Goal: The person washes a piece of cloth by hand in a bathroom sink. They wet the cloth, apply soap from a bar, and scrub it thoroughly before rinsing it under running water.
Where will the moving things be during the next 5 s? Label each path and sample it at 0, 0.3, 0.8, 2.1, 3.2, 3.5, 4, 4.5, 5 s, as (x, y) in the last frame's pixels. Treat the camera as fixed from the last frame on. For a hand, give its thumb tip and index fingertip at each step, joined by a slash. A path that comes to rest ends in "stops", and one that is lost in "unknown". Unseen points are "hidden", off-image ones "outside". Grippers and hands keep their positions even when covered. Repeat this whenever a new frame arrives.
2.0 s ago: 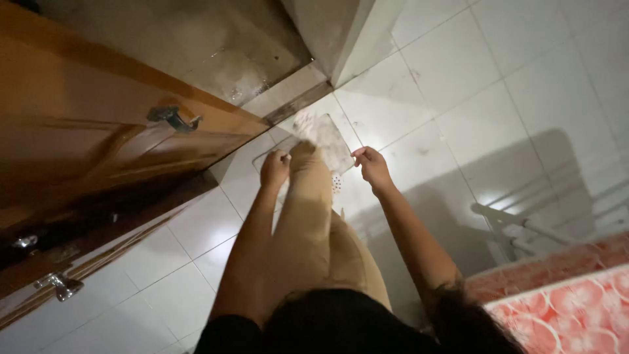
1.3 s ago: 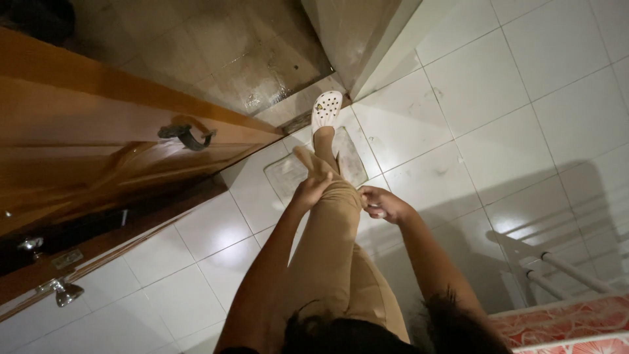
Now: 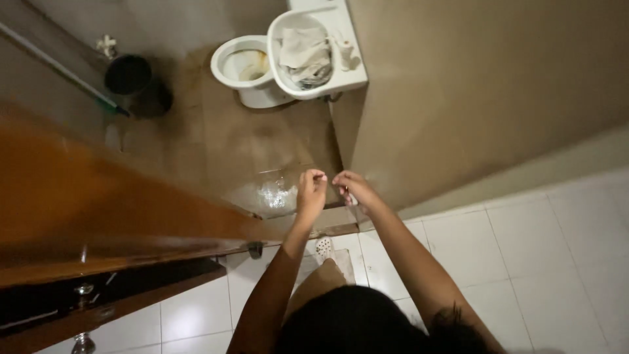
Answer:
off-white cloth: (306, 57) (306, 57) (306, 57) outside outside stops
small white soap bar: (352, 199) (320, 154) (231, 132) hidden hidden (313, 48) (312, 51) (312, 41) (311, 31)
white faucet with round knob: (346, 49) (346, 49) (346, 49) (346, 49) (340, 48) (340, 40) (341, 34) (338, 30) (343, 33)
left hand: (326, 180)/(322, 177) (326, 149)/(320, 147) (251, 100)/(240, 101) (290, 28)/(290, 40) (330, 44)/(329, 53) (329, 42)/(328, 52) (324, 47)/(328, 55) (327, 41)/(320, 47) (326, 33)/(326, 30)
right hand: (337, 180)/(336, 181) (315, 144)/(311, 148) (234, 138)/(234, 140) (318, 8)/(317, 9) (334, 44)/(347, 49) (340, 40)/(346, 40) (339, 37)/(345, 31) (336, 33)/(341, 26) (310, 32)/(313, 30)

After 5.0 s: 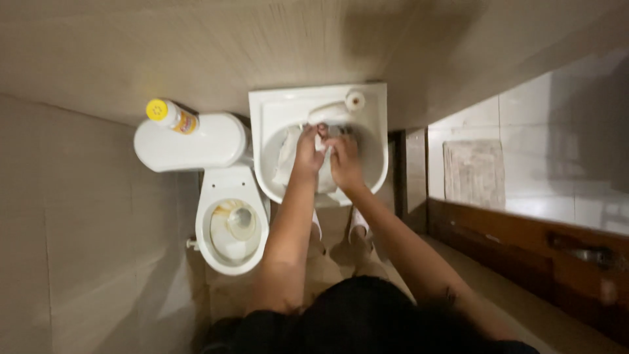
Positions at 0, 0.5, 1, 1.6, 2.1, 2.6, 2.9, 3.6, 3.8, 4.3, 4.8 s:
off-white cloth: (307, 162) (307, 162) (307, 162) (307, 162) (307, 162) (305, 159) (314, 157) (311, 145) (319, 147) (311, 140) (320, 147)
left hand: (317, 124)/(316, 123) (306, 114)/(311, 122) (305, 114)/(310, 130) (321, 141)/(332, 145) (297, 139)/(299, 148) (289, 142)/(293, 152) (295, 126)/(304, 128) (317, 154)/(314, 144) (321, 169)/(315, 154) (307, 148)/(305, 145) (317, 144)/(310, 147)
right hand: (333, 146)/(329, 142) (326, 127)/(325, 125) (331, 134)/(329, 131) (319, 149)/(314, 140) (317, 174)/(309, 162) (323, 135)/(319, 130) (308, 120)/(306, 120) (332, 150)/(332, 142) (344, 149)/(356, 136) (325, 153)/(334, 159) (331, 124)/(331, 121)

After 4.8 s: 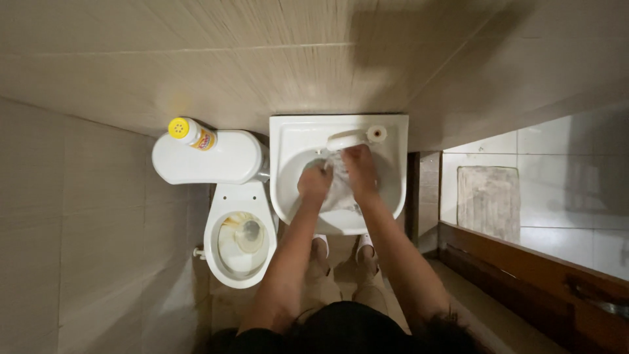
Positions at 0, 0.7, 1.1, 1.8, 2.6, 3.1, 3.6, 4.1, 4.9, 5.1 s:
off-white cloth: (338, 185) (343, 181) (331, 190) (307, 206) (306, 224) (295, 254) (306, 238) (311, 197) (327, 214) (312, 194)
left hand: (331, 169)/(324, 172) (349, 162)/(348, 155) (337, 174)/(334, 157) (312, 171)/(302, 174) (315, 174)/(313, 170) (328, 168)/(325, 159) (296, 155)/(308, 147) (316, 167)/(323, 159) (321, 168)/(319, 164) (316, 179)/(327, 177)
right hand: (347, 153)/(347, 149) (353, 154)/(347, 160) (346, 172)/(350, 169) (346, 185)/(350, 158) (377, 164)/(390, 165) (335, 191)/(337, 182) (317, 190)/(337, 159) (318, 190)/(325, 177) (332, 158)/(336, 154) (312, 185)/(324, 170)

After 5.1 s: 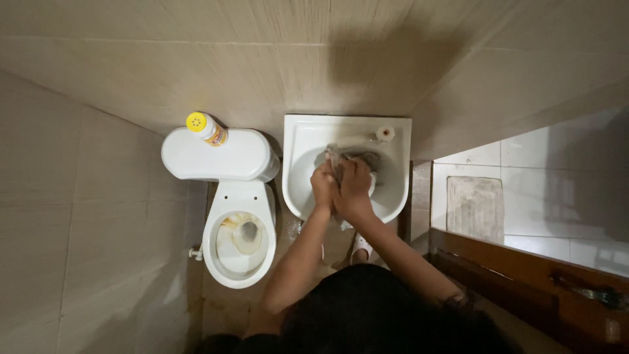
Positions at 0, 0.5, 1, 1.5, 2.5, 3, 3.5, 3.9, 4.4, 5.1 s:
off-white cloth: (349, 172) (360, 178) (346, 184) (345, 182) (344, 185) (341, 196) (346, 197) (345, 188) stops
small white soap bar: hidden hidden hidden hidden (339, 168) (310, 139) (314, 136) (308, 136) stops
left hand: (332, 173)/(339, 174) (329, 160)/(338, 173) (343, 149)/(337, 158) (342, 159)/(331, 159) (333, 153)/(325, 166) (327, 168)/(320, 164) (327, 164)/(329, 173) (333, 156)/(336, 160) (341, 157)/(338, 159) (345, 163)/(346, 155)
right hand: (329, 178)/(339, 166) (338, 179)/(334, 166) (357, 167)/(354, 162) (350, 177)/(348, 167) (334, 172)/(339, 164) (310, 144)/(312, 136) (316, 139)/(313, 127) (373, 133)/(383, 118) (379, 138)/(383, 125) (381, 124)/(403, 119)

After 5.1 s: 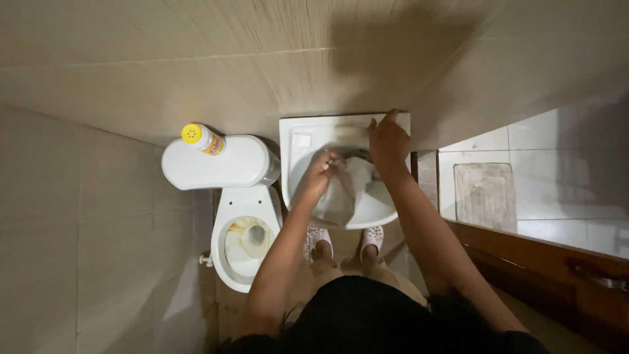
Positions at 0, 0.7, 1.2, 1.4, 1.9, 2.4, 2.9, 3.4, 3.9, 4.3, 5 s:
off-white cloth: (344, 189) (335, 192) (350, 180) (351, 191) (334, 199) (336, 196) (341, 187) (363, 179) (345, 186) (346, 190) (349, 179)
small white soap bar: (302, 141) (302, 141) (302, 141) (302, 141) (296, 140) (303, 156) hidden hidden hidden hidden hidden
left hand: (339, 167)/(340, 158) (323, 169)/(322, 159) (315, 186)/(324, 170) (331, 167)/(346, 168) (308, 189)/(304, 188) (305, 189)/(300, 183) (325, 181)/(328, 169) (332, 180)/(326, 162) (318, 179)/(312, 172) (332, 171)/(327, 183) (349, 198)/(343, 184)
right hand: (374, 122)/(397, 115) (335, 176)/(332, 167) (355, 159)/(346, 187) (341, 157)/(347, 170) (302, 160)/(289, 137) (297, 156)/(295, 152) (356, 155)/(355, 167) (424, 165)/(433, 144) (379, 164)/(382, 153) (356, 207)/(361, 193) (383, 136)/(394, 132)

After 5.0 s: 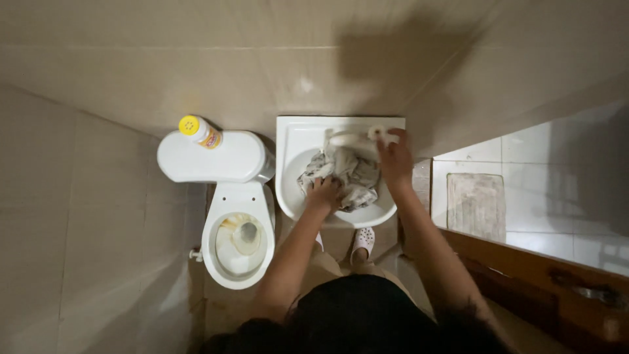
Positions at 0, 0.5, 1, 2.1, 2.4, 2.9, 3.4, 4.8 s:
off-white cloth: (344, 179) (344, 179) (349, 181) (346, 179) (338, 178) (331, 182) (330, 180) (335, 186)
left hand: (343, 197)/(337, 184) (330, 167)/(326, 172) (354, 155)/(352, 156) (340, 165)/(335, 170) (330, 162)/(332, 154) (324, 179)/(313, 166) (317, 173)/(308, 162) (328, 166)/(328, 164)
right hand: (379, 137)/(390, 134) (371, 137)/(385, 136) (379, 147)/(384, 130) (385, 143)/(378, 126) (367, 164)/(368, 161) (332, 172)/(335, 173) (336, 157)/(333, 161) (335, 174)/(339, 164)

